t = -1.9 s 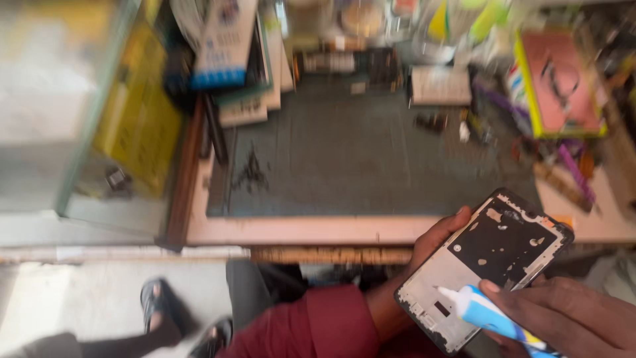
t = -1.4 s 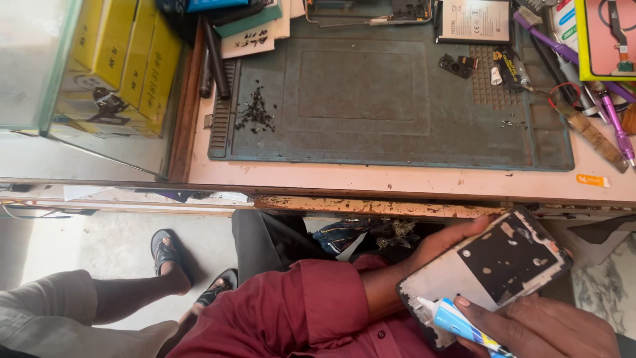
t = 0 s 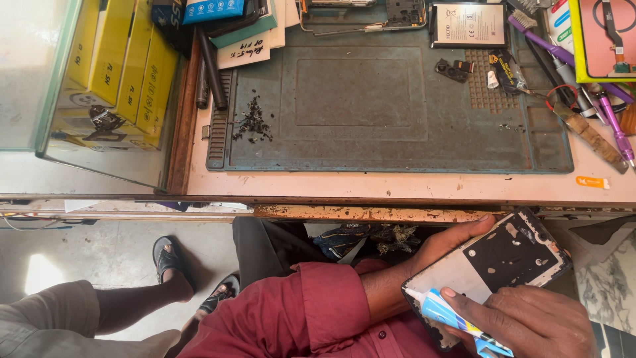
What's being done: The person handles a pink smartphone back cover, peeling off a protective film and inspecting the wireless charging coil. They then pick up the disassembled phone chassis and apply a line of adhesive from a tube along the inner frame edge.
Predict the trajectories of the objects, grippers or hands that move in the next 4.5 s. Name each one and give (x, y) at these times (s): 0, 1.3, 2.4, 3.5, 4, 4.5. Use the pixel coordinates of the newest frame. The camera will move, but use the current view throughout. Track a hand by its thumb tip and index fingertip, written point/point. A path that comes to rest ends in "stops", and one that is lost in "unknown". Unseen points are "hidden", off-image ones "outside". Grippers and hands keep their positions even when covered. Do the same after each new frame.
blue and white adhesive tube: (459, 321) (465, 317) (477, 311) (482, 311) (484, 312) (489, 306)
right hand: (468, 331)/(455, 291) (482, 328)/(465, 281) (482, 325)/(476, 281) (478, 319)/(481, 280) (482, 323)/(485, 282) (488, 318)/(493, 276)

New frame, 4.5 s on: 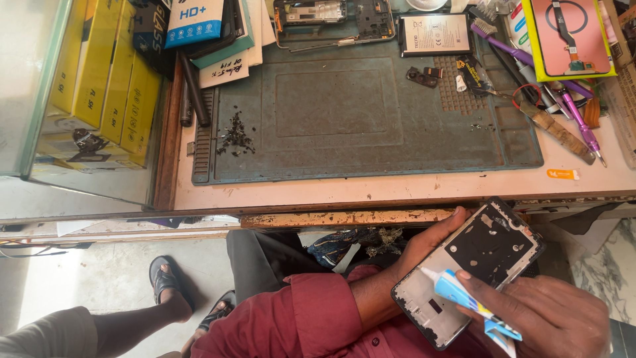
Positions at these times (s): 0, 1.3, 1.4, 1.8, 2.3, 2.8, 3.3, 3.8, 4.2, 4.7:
blue and white adhesive tube: (469, 301) (479, 291) (478, 293) (478, 291) (485, 288) (493, 278) (486, 285) (490, 283) (499, 273) (491, 280)
right hand: (470, 314)/(470, 272) (476, 305)/(479, 259) (473, 304)/(476, 263) (478, 305)/(480, 264) (487, 297)/(488, 257) (494, 284)/(495, 250) (489, 292)/(490, 259) (489, 294)/(495, 256) (495, 281)/(504, 248) (488, 289)/(495, 255)

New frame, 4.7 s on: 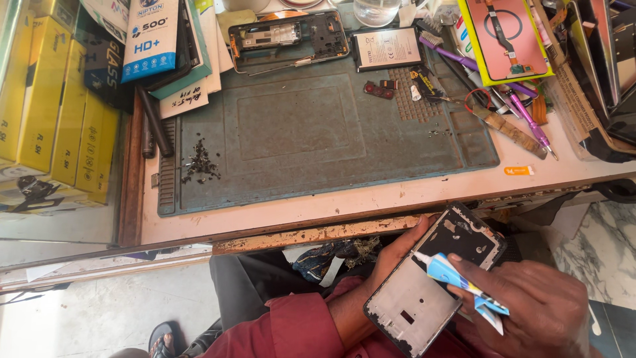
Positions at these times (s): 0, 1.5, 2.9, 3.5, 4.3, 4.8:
black and silver phone chassis: (434, 281) (431, 283) (428, 284) (394, 279) (390, 288) (392, 288)
blue and white adhesive tube: (461, 282) (477, 264) (479, 265) (488, 255) (457, 267) (457, 269)
left hand: (423, 222)/(463, 231) (419, 223)/(457, 240) (420, 226)/(467, 246) (393, 224)/(449, 249) (390, 233)/(444, 249) (395, 235)/(447, 255)
right hand: (460, 291)/(461, 258) (478, 273)/(480, 242) (482, 272)/(481, 240) (479, 261)/(491, 229) (455, 271)/(458, 237) (453, 271)/(459, 238)

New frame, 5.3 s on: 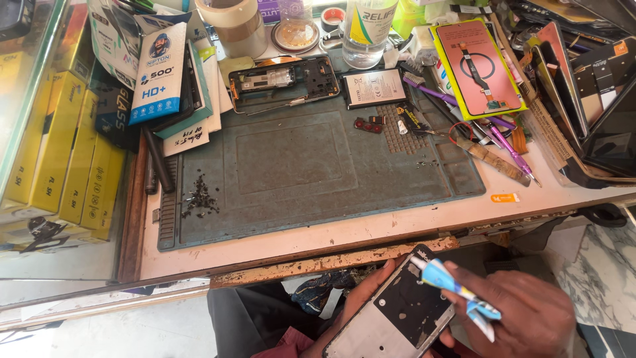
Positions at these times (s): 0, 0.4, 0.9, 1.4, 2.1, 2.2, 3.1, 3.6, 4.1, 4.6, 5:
black and silver phone chassis: (392, 315) (391, 315) (392, 316) (393, 315) (392, 315) (393, 316) (395, 302) (398, 306) (399, 307) (403, 300) (395, 295)
blue and white adhesive tube: (455, 287) (456, 291) (461, 282) (460, 281) (460, 282) (461, 276) (452, 268) (448, 268) (448, 269) (471, 263) (452, 253)
left hand: (391, 263)/(442, 279) (392, 261)/(442, 283) (391, 261)/(437, 285) (392, 263)/(440, 281) (390, 263)/(439, 275) (391, 264)/(439, 274) (366, 252)/(420, 257) (373, 257)/(426, 266) (374, 257)/(427, 267) (368, 254)/(425, 254) (350, 250)/(400, 231)
right hand: (452, 290)/(456, 258) (460, 294)/(458, 262) (461, 287)/(463, 258) (461, 286)/(462, 256) (459, 285)/(461, 253) (463, 282)/(463, 253) (446, 274)/(456, 248) (442, 275)/(451, 244) (440, 274)/(449, 244) (466, 262)/(478, 240) (445, 257)/(452, 234)

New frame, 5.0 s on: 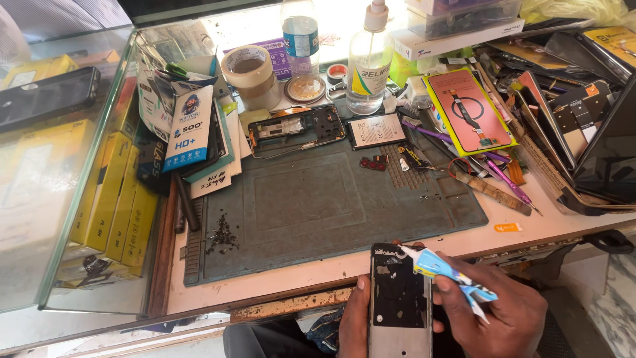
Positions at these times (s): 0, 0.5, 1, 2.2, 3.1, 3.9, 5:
black and silver phone chassis: (400, 317) (402, 316) (404, 319) (399, 321) (397, 323) (392, 320) (369, 315)
blue and white adhesive tube: (449, 273) (437, 275) (431, 275) (432, 293) (427, 289) (451, 270) (430, 274)
left hand: (356, 275)/(403, 256) (362, 276)/(391, 273) (365, 278)/(392, 280) (361, 281)/(402, 273) (360, 282)/(405, 273) (358, 272)/(412, 268) (323, 274)/(368, 247)
right hand: (443, 278)/(449, 256) (431, 281)/(440, 257) (425, 279)/(432, 255) (425, 293)/(434, 265) (427, 291)/(432, 264) (444, 272)/(447, 246) (424, 279)/(431, 250)

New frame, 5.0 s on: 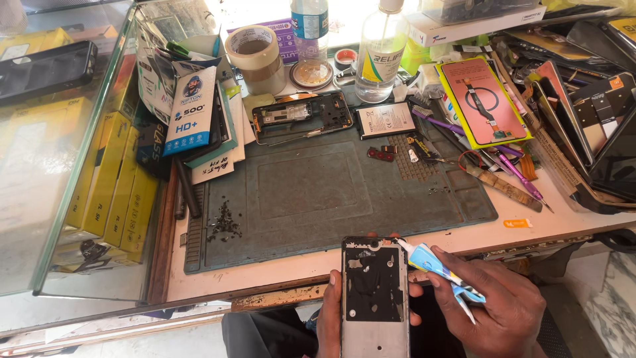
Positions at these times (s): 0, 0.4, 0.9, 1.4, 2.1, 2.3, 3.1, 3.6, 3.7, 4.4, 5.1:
black and silver phone chassis: (375, 310) (373, 310) (367, 304) (373, 302) (375, 303) (375, 304) (379, 303) stops
left hand: (329, 267)/(375, 241) (328, 266)/(380, 244) (328, 262)/(383, 250) (333, 264)/(390, 254) (331, 265)/(388, 247) (332, 265)/(389, 250) (337, 265)/(388, 254) (338, 265)/(388, 254) (338, 264)/(389, 253) (346, 266)/(386, 246) (353, 278)/(378, 241)

